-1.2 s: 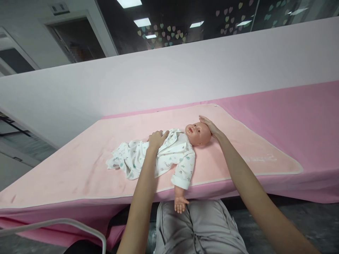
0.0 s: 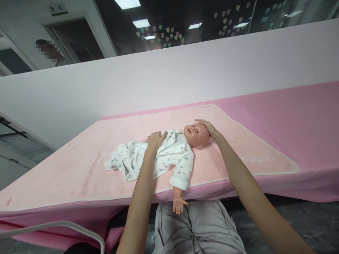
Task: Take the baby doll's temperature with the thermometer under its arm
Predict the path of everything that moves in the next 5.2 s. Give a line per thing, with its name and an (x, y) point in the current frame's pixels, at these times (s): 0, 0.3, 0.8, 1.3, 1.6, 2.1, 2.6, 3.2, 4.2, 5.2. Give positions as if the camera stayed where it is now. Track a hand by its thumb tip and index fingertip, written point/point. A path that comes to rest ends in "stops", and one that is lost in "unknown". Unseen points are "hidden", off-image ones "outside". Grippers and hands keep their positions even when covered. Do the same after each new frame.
thermometer with blue end: hidden hidden hidden hidden hidden hidden hidden (173, 131) (172, 128) (220, 159)
left hand: (166, 133)/(162, 137) (166, 133)/(162, 137) (166, 133)/(163, 137) (167, 133)/(163, 137) (164, 132)/(159, 135) (175, 141)/(175, 136) (166, 131)/(167, 131) (165, 130)/(168, 132) (159, 129)/(159, 131) (179, 140)/(180, 140)
right hand: (199, 121)/(196, 121) (199, 120)/(196, 119) (199, 121)/(195, 123) (199, 121)/(196, 124) (198, 121)/(195, 126) (215, 114)/(211, 115) (176, 138)/(172, 137) (180, 127)/(177, 126) (185, 124)/(182, 125) (227, 164)/(225, 161)

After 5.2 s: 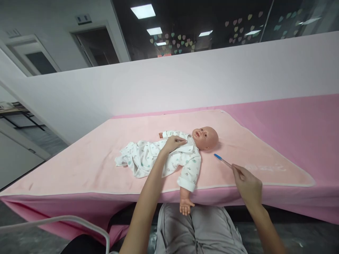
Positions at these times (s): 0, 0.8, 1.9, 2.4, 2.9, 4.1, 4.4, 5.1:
right hand: (235, 169)/(233, 166) (186, 141)/(183, 142) (186, 142)/(184, 140) (186, 142)/(183, 140) (186, 142)/(182, 142) (187, 142)/(183, 136) (188, 141)/(185, 140) (188, 142)/(184, 139)

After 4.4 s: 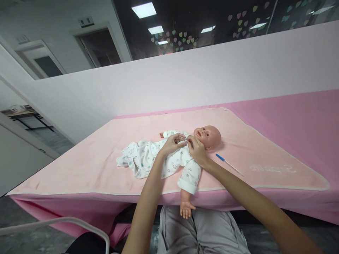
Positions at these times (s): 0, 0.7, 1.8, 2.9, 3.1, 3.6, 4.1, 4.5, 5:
left hand: (187, 144)/(186, 139) (186, 143)/(187, 139) (174, 147)/(175, 149) (174, 146)/(175, 149) (173, 145)/(174, 148) (176, 149)/(177, 148) stops
right hand: (189, 141)/(186, 140) (189, 142)/(184, 139) (178, 149)/(175, 149) (177, 146)/(176, 146) stops

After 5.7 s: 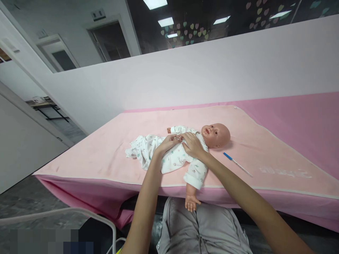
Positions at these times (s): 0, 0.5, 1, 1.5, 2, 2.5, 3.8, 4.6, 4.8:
thermometer with blue end: (237, 164) (237, 164) (237, 164) (237, 164) (237, 164) (237, 164) (242, 172) (218, 141) (208, 128)
left hand: (182, 141)/(183, 141) (172, 149)/(172, 147) (170, 151)/(171, 148) (170, 151)/(171, 149) (168, 151)/(172, 149) (170, 151)/(172, 150) (181, 132)/(182, 136) stops
right hand: (184, 143)/(178, 138) (173, 148)/(173, 146) (174, 147)/(174, 147) (174, 146)/(174, 148) (174, 147)/(175, 148) (174, 146)/(175, 147) (234, 156)/(237, 164) (199, 128)/(201, 126) (209, 112)/(208, 106)

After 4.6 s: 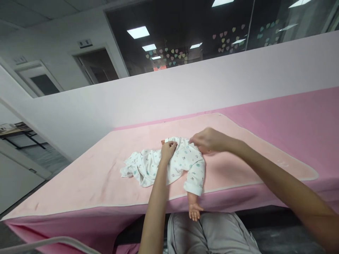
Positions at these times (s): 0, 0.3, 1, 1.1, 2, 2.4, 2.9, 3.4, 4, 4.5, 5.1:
thermometer with blue end: (208, 145) (198, 136) (248, 123) (243, 130) (221, 164) stops
right hand: (190, 137)/(191, 135) (196, 122)/(194, 117) (207, 131)/(207, 132) (206, 139)/(210, 143) (217, 165)/(215, 161) (192, 151)/(185, 148) (190, 148)/(180, 144) (190, 147)/(181, 143) (188, 147)/(180, 143) (190, 148)/(179, 143) (188, 146)/(183, 140)

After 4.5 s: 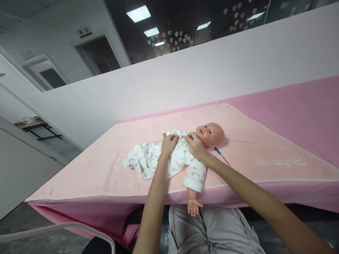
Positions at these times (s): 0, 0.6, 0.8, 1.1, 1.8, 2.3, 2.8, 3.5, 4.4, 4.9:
left hand: (178, 136)/(179, 140) (178, 136)/(179, 140) (178, 136)/(179, 140) (178, 136)/(179, 140) (178, 136)/(179, 140) (178, 136)/(179, 140) (177, 136)/(179, 139) (177, 136)/(179, 140) (177, 141)/(180, 143) (178, 146)/(179, 143)
right hand: (192, 142)/(180, 137) (191, 139)/(185, 134) (190, 139)/(184, 136) (189, 141)/(183, 140) (188, 141)/(184, 137) (189, 142)/(182, 138) (179, 146)/(177, 146) stops

